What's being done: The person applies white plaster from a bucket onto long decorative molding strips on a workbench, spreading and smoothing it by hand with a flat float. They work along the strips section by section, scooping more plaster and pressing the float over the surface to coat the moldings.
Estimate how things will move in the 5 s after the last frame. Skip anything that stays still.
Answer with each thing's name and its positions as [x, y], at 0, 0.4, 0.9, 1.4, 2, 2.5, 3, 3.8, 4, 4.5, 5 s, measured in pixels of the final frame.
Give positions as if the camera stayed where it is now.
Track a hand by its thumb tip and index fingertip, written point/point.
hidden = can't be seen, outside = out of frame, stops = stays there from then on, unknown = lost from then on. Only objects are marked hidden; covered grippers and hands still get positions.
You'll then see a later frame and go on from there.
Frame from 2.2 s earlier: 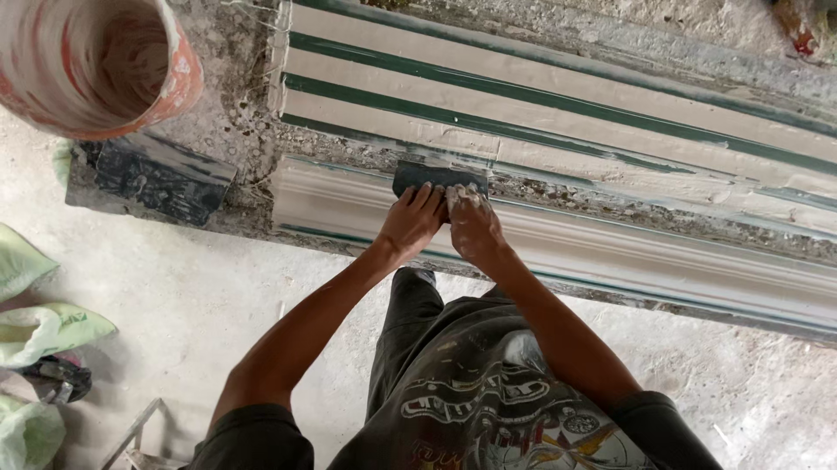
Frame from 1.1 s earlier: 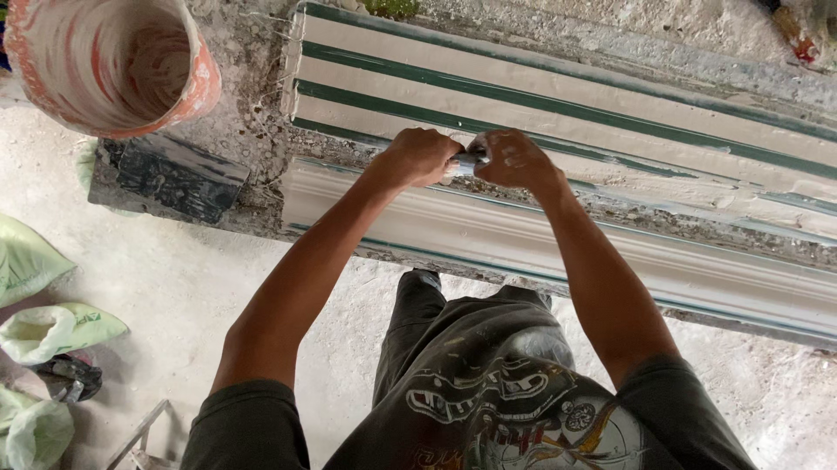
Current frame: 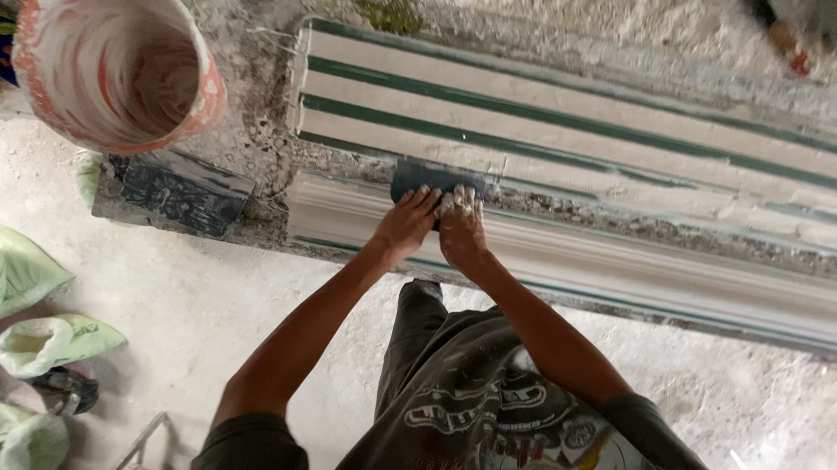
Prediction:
dark blue flat plaster scraper: [438, 187] [365, 116] [335, 94] [354, 109] [356, 105] [345, 100] [533, 141] [796, 196] [757, 202] [595, 111] [459, 165]
left hand: [425, 225]/[441, 206] [378, 151]/[363, 120] [351, 129]/[330, 111] [285, 96]/[287, 91] [284, 90]/[285, 91] [384, 126]/[353, 110] [570, 168]/[533, 149] [800, 228]/[786, 227] [728, 220]/[727, 221] [582, 147]/[578, 137] [462, 207]/[452, 187]
right hand: [448, 226]/[448, 200] [392, 133]/[372, 113] [370, 100]/[354, 97] [370, 95]/[343, 98] [386, 98]/[357, 96] [376, 108]/[348, 92] [569, 154]/[556, 134] [814, 208]/[805, 178] [833, 170]/outside [711, 185]/[643, 181] [615, 227]/[637, 224]

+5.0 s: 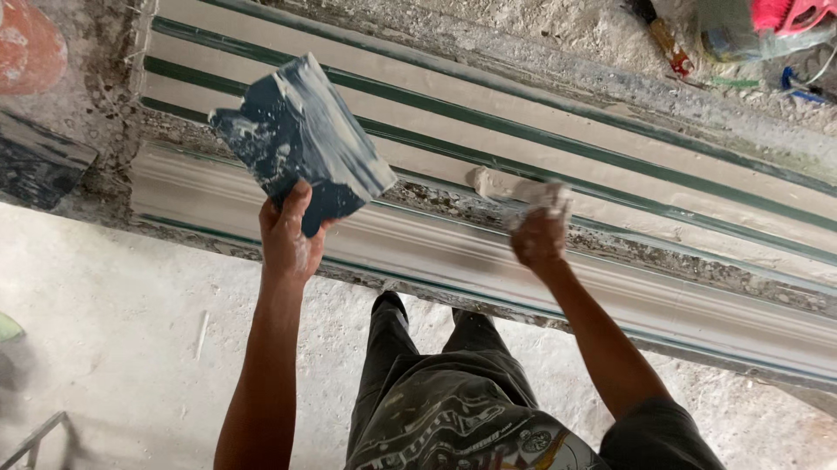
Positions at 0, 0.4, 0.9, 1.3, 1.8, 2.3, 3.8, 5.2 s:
dark blue flat plaster scraper: [303, 144] [275, 153] [379, 141] [404, 135] [361, 78] [406, 195] [209, 64] [606, 182]
left hand: [301, 189]/[302, 169] [282, 210]/[286, 216] [367, 187]/[361, 188] [365, 161]/[373, 160] [360, 114]/[357, 130] [385, 227]/[412, 215] [254, 96]/[205, 68] [650, 205]/[607, 186]
right hand: [502, 226]/[528, 225] [331, 196]/[351, 150] [460, 125]/[422, 76] [477, 93]/[437, 46] [509, 155]/[514, 114] [403, 223]/[410, 188] [250, 65]/[234, 62] [653, 195]/[637, 176]

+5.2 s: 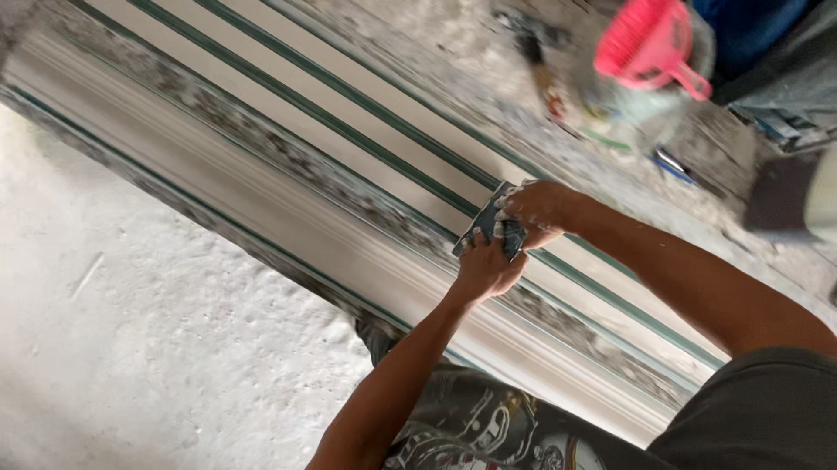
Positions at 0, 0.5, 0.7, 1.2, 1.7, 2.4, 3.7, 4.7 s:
dark blue flat plaster scraper: [492, 223] [610, 292] [661, 322] [790, 418] outside [801, 398] [759, 409] [669, 408]
left hand: [526, 257]/[499, 232] [644, 321]/[605, 299] [689, 361]/[676, 342] [817, 442]/[770, 419] outside [778, 414]/[771, 403] [741, 424]/[728, 411] [643, 435]/[658, 419]
right hand: [525, 243]/[518, 224] [646, 315]/[632, 294] [702, 348]/[690, 329] outside/[835, 430] outside outside/[802, 386] outside [654, 446]/[660, 420]

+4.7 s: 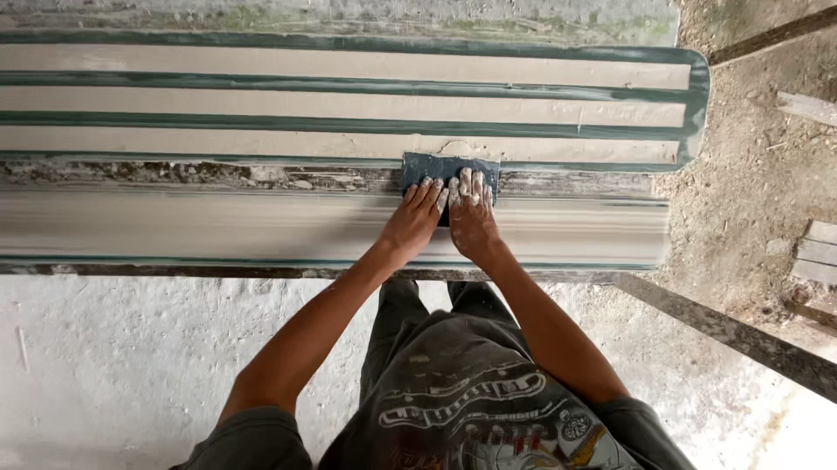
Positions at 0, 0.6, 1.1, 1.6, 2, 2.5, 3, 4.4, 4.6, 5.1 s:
dark blue flat plaster scraper: [450, 183] [444, 194] [401, 174] [404, 182] [357, 165] [348, 160] [238, 97] [678, 141] [624, 151] [326, 153]
left hand: [429, 221]/[439, 198] [426, 221]/[434, 195] [380, 212]/[386, 185] [386, 207]/[391, 180] [340, 205]/[341, 176] [334, 191]/[333, 176] [274, 117]/[256, 109] [656, 169]/[632, 198] [592, 183]/[596, 184] [328, 193]/[337, 186]
right hand: [456, 225]/[457, 198] [457, 225]/[455, 207] [406, 221]/[404, 190] [413, 216]/[408, 183] [358, 211]/[354, 176] [376, 179]/[371, 164] [272, 92]/[263, 90] [780, 86]/[762, 45] [672, 61]/[627, 61] [463, 110]/[434, 183]

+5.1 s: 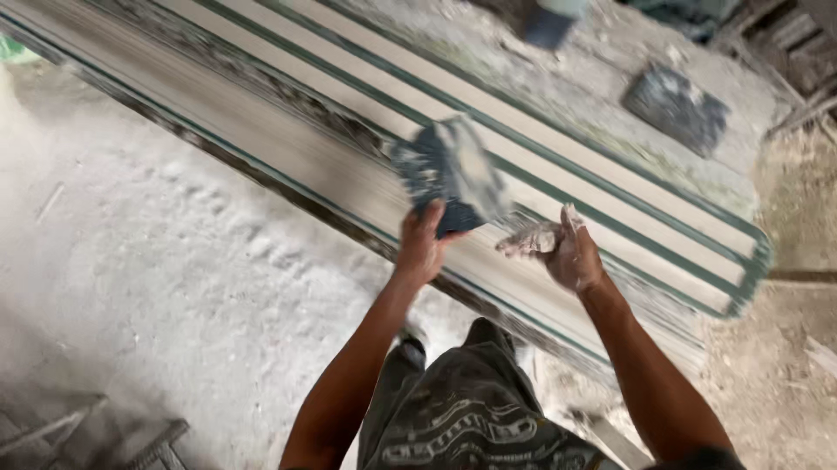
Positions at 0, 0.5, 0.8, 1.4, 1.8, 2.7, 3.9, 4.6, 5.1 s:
dark blue flat plaster scraper: [451, 176] [401, 124] [372, 59] [388, 127] [407, 188] [372, 177] [314, 155] [246, 30] [325, 82]
left hand: [435, 205]/[443, 205] [391, 166]/[385, 182] [334, 95]/[351, 94] [366, 145]/[384, 125] [371, 201]/[394, 186] [344, 195]/[358, 176] [290, 167]/[298, 159] [263, 54]/[250, 37] [347, 98]/[344, 129]
right hand: [578, 195]/[524, 239] [451, 71]/[428, 99] [443, 83]/[427, 63] [370, 163]/[414, 107] [394, 213]/[409, 185] [367, 201]/[374, 171] [312, 169]/[318, 150] [257, 36]/[252, 33] [342, 82]/[344, 87]

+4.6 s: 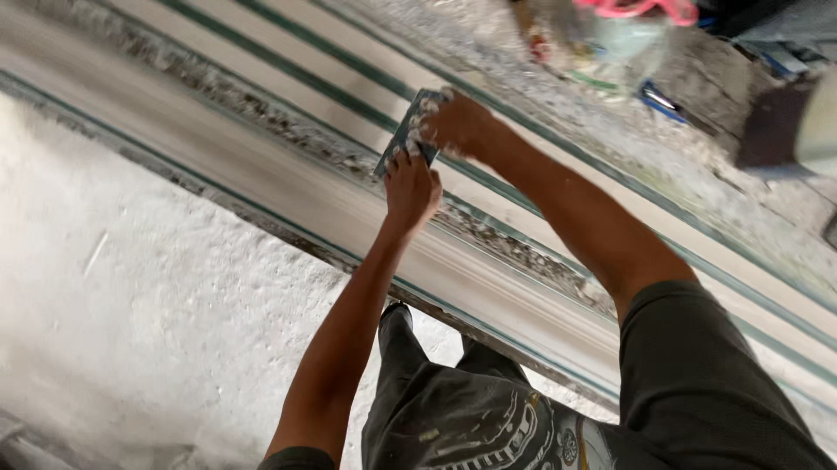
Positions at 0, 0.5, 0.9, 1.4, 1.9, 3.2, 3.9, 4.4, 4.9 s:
dark blue flat plaster scraper: [413, 134] [491, 184] [635, 277] [680, 368] [634, 329] [591, 249] [782, 366] [760, 365] [744, 328]
left hand: [433, 164]/[411, 137] [524, 210]/[505, 232] [658, 324]/[659, 315] [656, 389]/[676, 363] [594, 335]/[634, 329] [612, 282]/[588, 249] [768, 391]/[762, 365] [725, 374]/[721, 364] [715, 341]/[707, 324]
right hand: [434, 148]/[420, 138] [522, 194]/[515, 192] [668, 289]/[661, 289] [708, 409]/[695, 378] [620, 356]/[632, 333] [617, 263]/[599, 252] [811, 358]/[792, 340] [836, 356]/[790, 339] outside

